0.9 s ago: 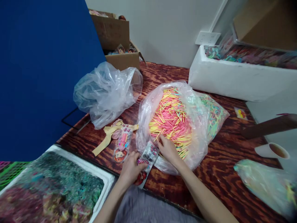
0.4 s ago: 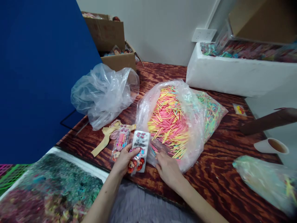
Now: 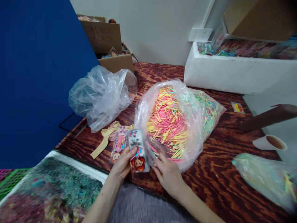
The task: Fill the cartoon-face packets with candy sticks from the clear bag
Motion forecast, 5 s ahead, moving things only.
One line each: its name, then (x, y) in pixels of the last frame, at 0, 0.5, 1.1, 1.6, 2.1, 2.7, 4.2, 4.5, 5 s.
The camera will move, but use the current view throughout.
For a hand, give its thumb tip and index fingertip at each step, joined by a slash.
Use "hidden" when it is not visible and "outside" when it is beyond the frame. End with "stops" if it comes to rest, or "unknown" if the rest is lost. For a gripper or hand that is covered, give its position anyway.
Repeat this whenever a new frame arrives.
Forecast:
cartoon-face packets with white backing: (138, 152) (131, 147) (143, 148) (137, 147) (136, 148) (136, 147) (139, 156) (144, 158) (143, 160)
large clear bag of pink and yellow candy sticks: (168, 124) (172, 117) (167, 122) stops
left hand: (138, 149)/(137, 146) (132, 145)/(134, 137) (145, 145)/(144, 140) (137, 143)/(136, 138) (136, 144)/(135, 139) (136, 145)/(135, 139) (155, 156)/(155, 143) (142, 150)/(139, 149) (137, 148)/(140, 148)
right hand: (157, 166)/(154, 164) (174, 144)/(169, 141) (156, 165)/(152, 160) (160, 133)/(158, 134) (159, 127)/(158, 128) (150, 142)/(152, 142) (160, 151)/(157, 153) stops

